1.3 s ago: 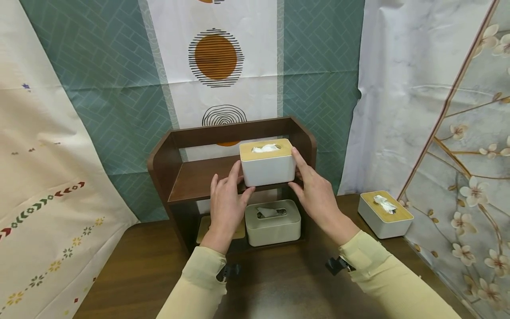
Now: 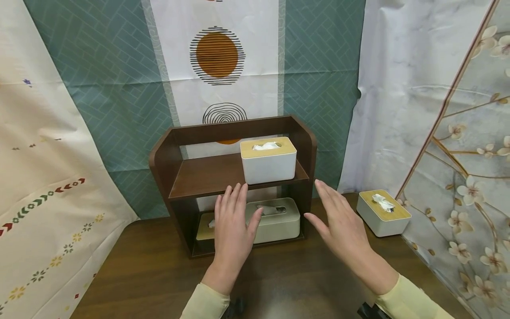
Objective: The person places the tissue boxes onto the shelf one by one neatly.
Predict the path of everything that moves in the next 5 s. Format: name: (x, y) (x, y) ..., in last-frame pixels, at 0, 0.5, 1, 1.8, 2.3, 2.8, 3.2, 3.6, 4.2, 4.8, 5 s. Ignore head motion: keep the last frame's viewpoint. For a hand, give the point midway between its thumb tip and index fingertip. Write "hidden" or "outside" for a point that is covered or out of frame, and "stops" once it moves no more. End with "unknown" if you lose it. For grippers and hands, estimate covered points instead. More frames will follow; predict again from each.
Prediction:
left hand: (252, 199) (266, 210) (284, 217) (310, 227) (325, 226) (333, 223) (337, 223) (340, 223) (342, 225) (342, 229) (341, 230)
right hand: (310, 201) (323, 211) (334, 220) (357, 226) (366, 222) (371, 218) (373, 218) (376, 217) (377, 216) (371, 217) (372, 217)

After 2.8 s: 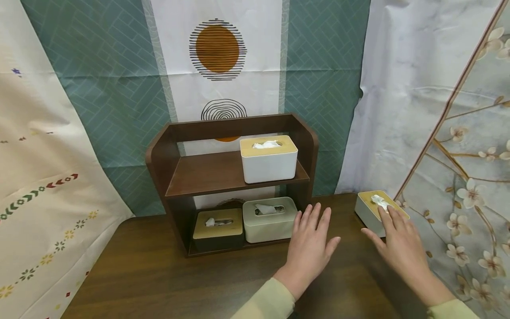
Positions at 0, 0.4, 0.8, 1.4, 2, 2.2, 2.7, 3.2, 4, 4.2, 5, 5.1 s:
white tissue box with wooden lid: (380, 212) (380, 212) (380, 212) (380, 212) (381, 211) (380, 211) (378, 214) (374, 218) (365, 227) (364, 229) (360, 235) (359, 237)
right hand: (370, 219) (373, 219) (375, 218) (376, 217) (370, 218) (371, 218) (369, 222) (368, 228) (368, 235) (369, 235) (364, 243) (364, 244)

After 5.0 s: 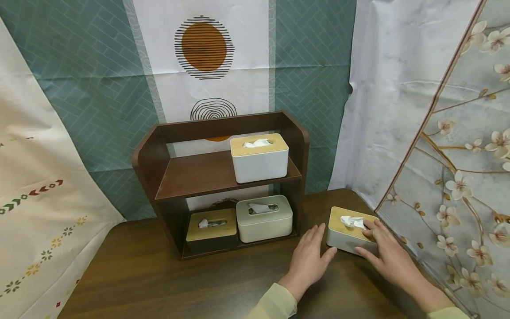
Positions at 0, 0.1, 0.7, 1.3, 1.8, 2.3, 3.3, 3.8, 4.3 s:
white tissue box with wooden lid: (352, 231) (351, 233) (347, 239) (346, 240) (346, 241) (346, 243) (326, 241) (308, 243) (284, 238)
right hand: (357, 238) (357, 239) (353, 251) (358, 246) (362, 245) (362, 245) (343, 244) (325, 242) (301, 239)

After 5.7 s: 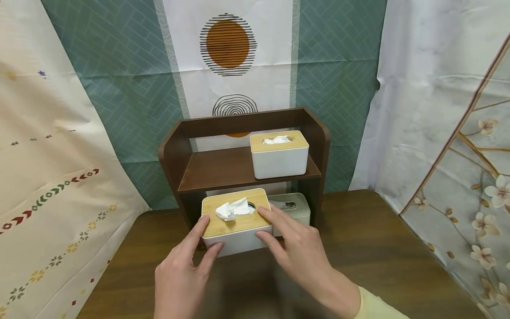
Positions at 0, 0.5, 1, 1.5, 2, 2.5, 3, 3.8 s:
white tissue box with wooden lid: (237, 221) (222, 202) (217, 181) (217, 172) (217, 168) (217, 167) (217, 165) (216, 162)
left hand: (212, 233) (196, 212) (192, 189) (193, 173) (195, 170) (192, 176) (198, 183) (197, 179)
right hand: (256, 224) (243, 202) (234, 180) (231, 165) (233, 160) (237, 174) stops

